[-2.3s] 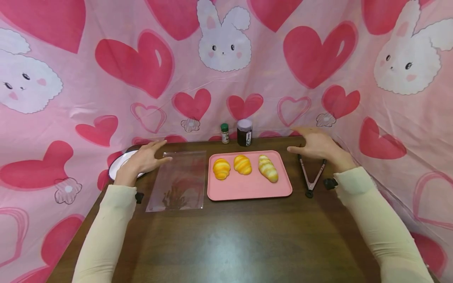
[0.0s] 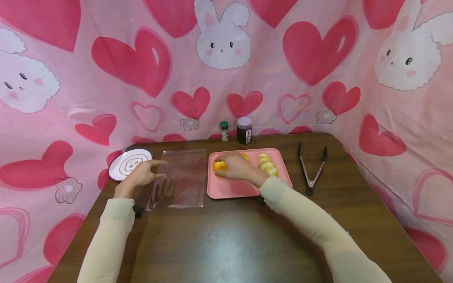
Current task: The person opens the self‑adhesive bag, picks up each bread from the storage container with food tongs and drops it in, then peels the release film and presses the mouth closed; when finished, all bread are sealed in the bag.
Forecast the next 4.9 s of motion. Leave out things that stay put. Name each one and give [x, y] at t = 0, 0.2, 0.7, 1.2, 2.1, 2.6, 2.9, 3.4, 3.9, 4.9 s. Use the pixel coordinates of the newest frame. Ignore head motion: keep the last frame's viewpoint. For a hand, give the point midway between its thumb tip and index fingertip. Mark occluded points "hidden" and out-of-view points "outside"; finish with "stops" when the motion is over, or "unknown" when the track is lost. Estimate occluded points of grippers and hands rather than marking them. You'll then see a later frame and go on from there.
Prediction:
clear plastic self-adhesive bag: [178, 178] [178, 178] [178, 178] [178, 178] [180, 180] [181, 182] [180, 182] [180, 180] [182, 179] [189, 179]
left hand: [163, 170] [163, 172] [163, 174] [162, 178] [164, 181] [164, 183] [162, 180] [160, 175] [163, 170] [172, 162]
right hand: [214, 169] [208, 171] [200, 177] [198, 180] [201, 188] [201, 187] [198, 188] [202, 178] [211, 168] [219, 159]

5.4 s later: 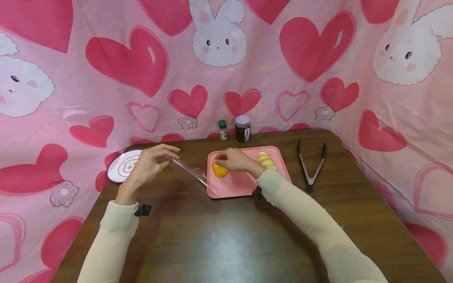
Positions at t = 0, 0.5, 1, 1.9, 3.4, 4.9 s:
clear plastic self-adhesive bag: [190, 175] [193, 171] [196, 172] [191, 177] [189, 189] [193, 178]
left hand: [174, 160] [174, 158] [178, 159] [169, 162] [201, 166] [197, 165]
right hand: [214, 162] [212, 164] [209, 172] [207, 169] [203, 165] [207, 163]

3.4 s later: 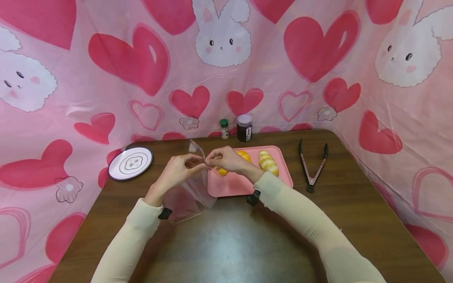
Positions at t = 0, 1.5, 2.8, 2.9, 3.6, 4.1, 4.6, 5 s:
clear plastic self-adhesive bag: [191, 187] [195, 177] stops
right hand: [205, 164] [209, 162] [211, 164] [212, 164] [212, 165] [213, 164] [212, 165] [218, 159]

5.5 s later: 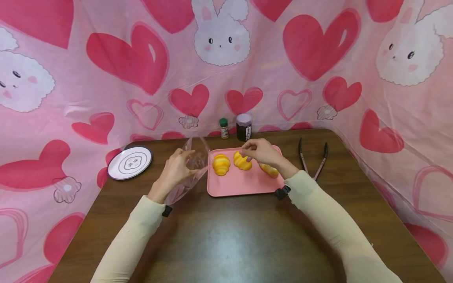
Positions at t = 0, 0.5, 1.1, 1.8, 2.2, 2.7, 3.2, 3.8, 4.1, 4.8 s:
black-tipped metal food tongs: [312, 164] [312, 164] [312, 164] [312, 164] [311, 165] [310, 162] [311, 161] [313, 158] [313, 157] [294, 149]
right hand: [241, 152] [273, 150] [302, 155] [320, 167] [315, 169] [317, 170] [319, 169] [319, 159] [319, 159] [302, 152]

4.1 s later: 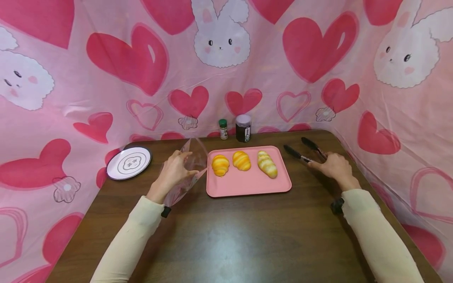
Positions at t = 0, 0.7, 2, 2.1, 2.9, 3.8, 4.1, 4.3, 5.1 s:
black-tipped metal food tongs: [311, 158] [293, 149] [247, 165] [247, 165] [247, 165] [238, 148] [231, 154] [231, 157] [231, 166]
small golden croissant: [220, 165] [220, 165] [220, 165] [220, 165] [220, 165] [209, 144] [200, 151] [200, 156] [202, 165]
right hand: [318, 160] [301, 153] [251, 168] [250, 168] [249, 165] [249, 151] [241, 155] [240, 159] [238, 165]

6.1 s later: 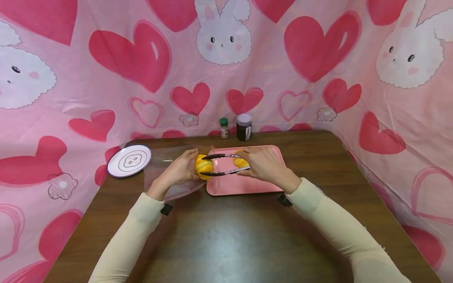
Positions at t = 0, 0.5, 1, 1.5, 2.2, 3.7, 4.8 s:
clear plastic self-adhesive bag: [177, 171] [177, 173] [179, 178] [180, 177] [184, 175] [187, 176] [185, 170]
black-tipped metal food tongs: [231, 164] [230, 167] [234, 173] [234, 173] [232, 172] [231, 177] [225, 174]
small golden croissant: [205, 167] [205, 172] [205, 177] [204, 176] [203, 174] [203, 177] hidden
left hand: [197, 166] [201, 169] [200, 174] [200, 173] [207, 172] [206, 170] [215, 170]
right hand: [235, 166] [236, 170] [240, 176] [240, 177] [236, 175] [236, 180] [232, 178]

